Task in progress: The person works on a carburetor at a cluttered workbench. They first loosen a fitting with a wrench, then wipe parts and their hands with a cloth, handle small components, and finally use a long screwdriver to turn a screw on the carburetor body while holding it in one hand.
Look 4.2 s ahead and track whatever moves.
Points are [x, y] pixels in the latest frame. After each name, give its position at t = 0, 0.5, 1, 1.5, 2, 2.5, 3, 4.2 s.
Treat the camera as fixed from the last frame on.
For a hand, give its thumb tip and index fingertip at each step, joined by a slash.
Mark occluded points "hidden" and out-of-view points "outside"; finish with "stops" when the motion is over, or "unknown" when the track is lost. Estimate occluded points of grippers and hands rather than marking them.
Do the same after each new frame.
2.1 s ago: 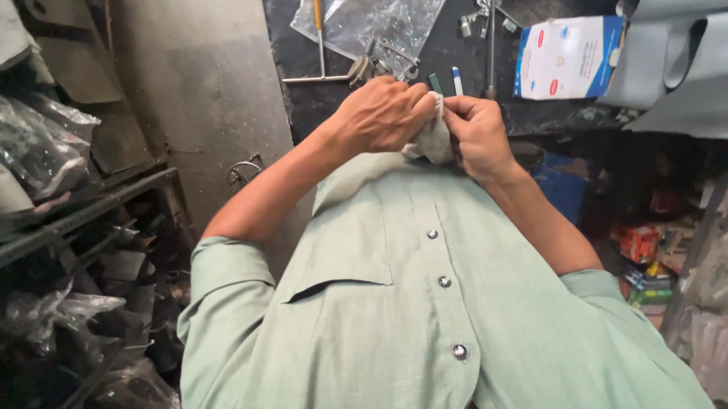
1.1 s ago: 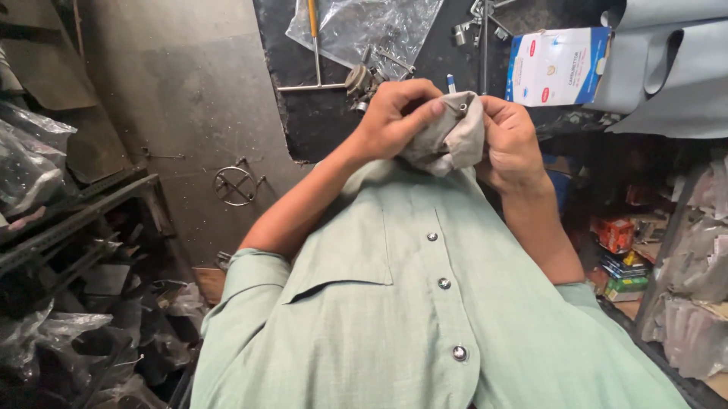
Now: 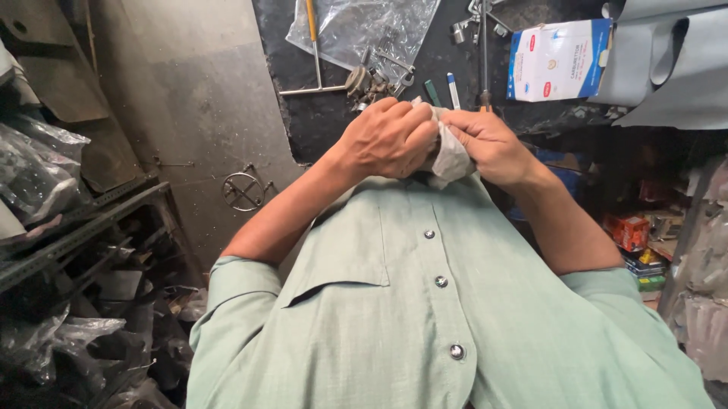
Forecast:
dirty off-white cloth: [449, 155] [435, 95] [427, 168] [434, 168] [453, 160] [447, 153] [431, 54] [431, 54]
adjusting screw with dark knob: hidden hidden hidden hidden [442, 136] [425, 119] [409, 104] [423, 109]
small coil spring: hidden hidden hidden hidden [434, 138] [417, 119] [402, 102] [414, 112]
left hand: [429, 142]/[420, 130] [436, 128]/[432, 138] [431, 130]/[419, 139] [434, 150]/[412, 142] [441, 148]/[433, 133] [430, 132]/[433, 118] [395, 108]/[396, 93] [399, 115]/[415, 103]
right hand: [445, 126]/[429, 140] [443, 132]/[445, 124] [432, 136]/[432, 144] [444, 135]/[420, 151] [475, 125]/[443, 139] [466, 108]/[438, 124] [545, 50]/[534, 46] [410, 117]/[413, 98]

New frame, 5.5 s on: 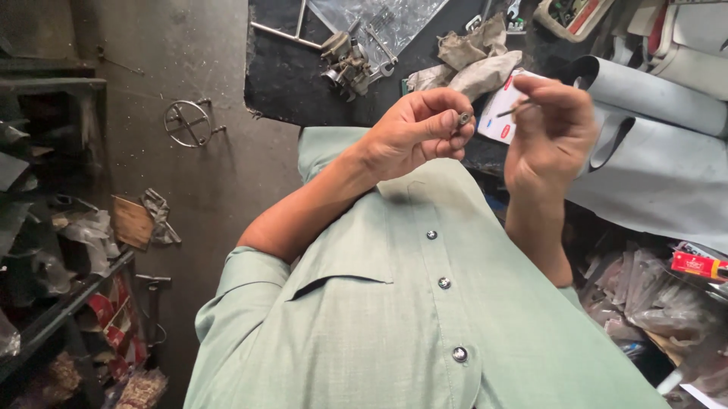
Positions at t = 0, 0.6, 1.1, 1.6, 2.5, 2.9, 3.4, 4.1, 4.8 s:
metal carburetor: [346, 64] [346, 64] [346, 64] [346, 64] [346, 64] [346, 64] [346, 64] [386, 52] [495, 64]
adjusting screw with dark knob: [514, 110] [495, 111] [480, 120] [485, 114] [420, 125] [422, 118] [425, 110] [446, 100] hidden
small coil spring: [463, 118] [453, 114] [453, 114] [460, 113] [418, 116] hidden hidden hidden hidden
left hand: [451, 117]/[467, 112] [439, 113]/[456, 108] [440, 112]/[457, 107] [451, 120]/[459, 105] [417, 116]/[422, 118] [397, 110]/[400, 113] [358, 97]/[332, 33] [386, 77]/[368, 18] [471, 111]/outside
right hand: [518, 106]/[534, 92] [499, 119]/[546, 91] [484, 122]/[537, 90] [487, 116]/[533, 80] [412, 141]/[417, 109] [401, 109]/[406, 104] [426, 102]/[426, 98] [439, 116]/[448, 93] [501, 68]/[483, 49]

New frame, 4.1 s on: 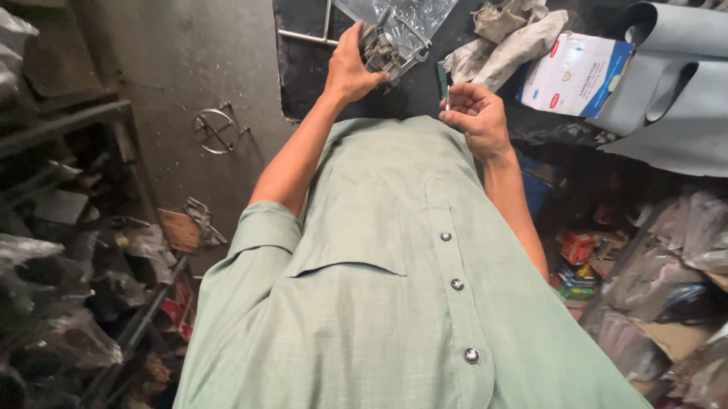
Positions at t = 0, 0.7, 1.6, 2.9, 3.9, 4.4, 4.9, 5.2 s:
metal carburetor: [381, 51] [509, 103] [496, 124] [483, 143] [442, 131] [433, 125] [426, 113] [430, 112]
adjusting screw with dark knob: [448, 100] hidden [530, 128] [527, 137] [475, 119] [464, 103] [475, 109] [484, 117]
small coil spring: hidden hidden hidden hidden [470, 114] [458, 102] [472, 105] [481, 113]
left hand: [385, 77]/[357, 19] [468, 134]/[485, 22] [454, 147]/outside [449, 130]/[458, 30] [399, 80]/[455, 100] [404, 83]/[447, 100] [431, 106]/[412, 63] [437, 114]/[406, 55]
right hand: [442, 117]/[449, 92] [500, 69]/[479, 51] [546, 140]/[545, 131] [536, 137]/[528, 129] [480, 124]/[491, 116] [471, 112]/[480, 103] [478, 119]/[489, 113] [487, 132]/[491, 115]

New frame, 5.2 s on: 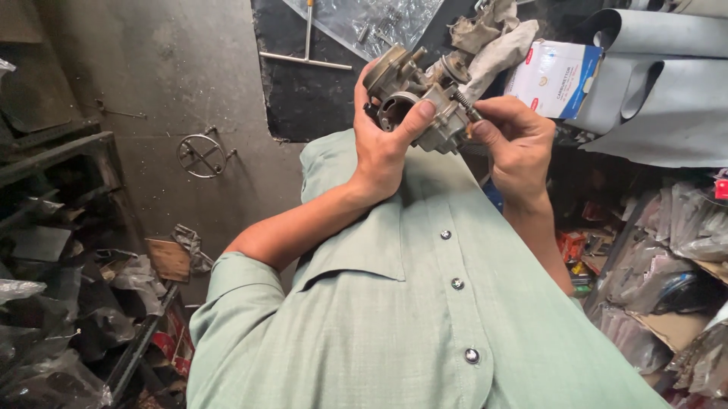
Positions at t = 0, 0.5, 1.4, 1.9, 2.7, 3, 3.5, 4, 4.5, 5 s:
metal carburetor: [417, 98] [419, 96] [423, 103] [427, 106] [431, 111] [430, 113] [430, 109] [434, 113] [415, 119] [412, 114]
adjusting screw with dark knob: [471, 111] [473, 108] [476, 121] [481, 128] [492, 141] [485, 134] [486, 128] [488, 130] [464, 118] [461, 108]
small coil spring: [468, 108] [468, 103] [473, 116] [477, 122] [484, 133] [480, 128] [482, 122] [484, 125] [460, 114] [457, 104]
left hand: [426, 107]/[394, 57] [432, 111]/[387, 53] [430, 125]/[394, 56] [431, 140]/[392, 50] [439, 157]/[390, 58] [440, 158]/[389, 60] [446, 146]/[392, 60] [450, 147]/[394, 66] [434, 140]/[374, 76] [430, 131]/[369, 73]
right hand: [474, 124]/[478, 109] [473, 118]/[477, 113] [479, 135]/[491, 120] [496, 137]/[503, 129] [495, 154]/[504, 126] [499, 137]/[491, 135] [501, 129]/[489, 137] [498, 129]/[493, 135] [475, 124]/[477, 129] [475, 112]/[472, 120]

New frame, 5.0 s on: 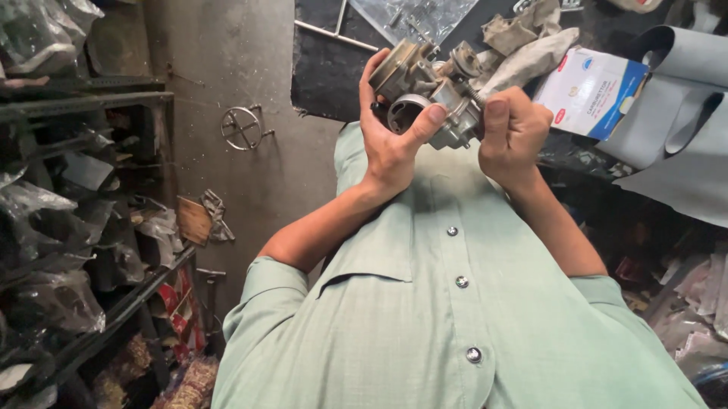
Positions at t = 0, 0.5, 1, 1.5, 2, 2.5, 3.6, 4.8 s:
metal carburetor: [427, 97] [426, 97] [418, 99] [418, 98] [416, 97] [412, 100] [478, 95] [489, 90]
adjusting screw with dark knob: [479, 102] [480, 106] [470, 106] [472, 105] [470, 102] [466, 104] [527, 119] [537, 115]
small coil spring: [475, 98] [476, 102] [466, 101] [468, 100] [467, 98] [462, 99] [525, 113] [534, 108]
left hand: [440, 114]/[392, 53] [436, 115]/[391, 54] [431, 117]/[385, 54] [433, 119]/[384, 55] [432, 120]/[381, 53] [429, 118]/[379, 58] [490, 123]/[452, 41] [498, 102]/[468, 34]
right hand: [490, 106]/[489, 117] [491, 108]/[491, 127] [485, 112]/[485, 123] [486, 101]/[483, 123] [485, 100]/[482, 123] [484, 103]/[477, 121] [536, 135]/[531, 135] [553, 117]/[538, 134]

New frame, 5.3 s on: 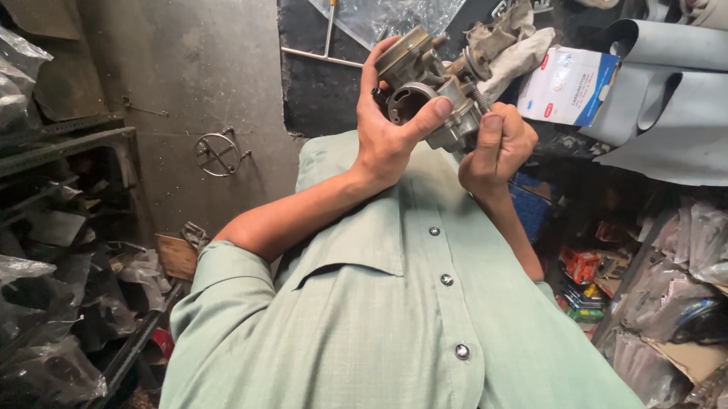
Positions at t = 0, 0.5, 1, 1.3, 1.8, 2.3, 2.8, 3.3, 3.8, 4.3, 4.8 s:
adjusting screw with dark knob: [482, 106] [477, 101] [478, 104] [478, 102] [477, 106] [477, 106] [475, 105] [470, 105] [466, 104] stops
small coil spring: [479, 100] [473, 97] [475, 100] [475, 97] [473, 101] [474, 101] [471, 100] [466, 100] [462, 98] stops
left hand: [444, 106]/[400, 37] [439, 109]/[393, 33] [445, 118]/[394, 38] [448, 121]/[395, 37] [445, 120]/[395, 33] [447, 119]/[399, 39] [446, 117]/[395, 35] [439, 112]/[394, 37] [436, 106]/[393, 39] stops
right hand: [492, 113]/[485, 133] [487, 105]/[488, 116] [492, 116]/[490, 119] [497, 108]/[487, 126] [493, 106]/[485, 126] [499, 105]/[481, 127] [490, 105]/[480, 115] [487, 106]/[478, 121] [478, 107]/[472, 127] [472, 105]/[473, 117] [474, 102]/[470, 115]

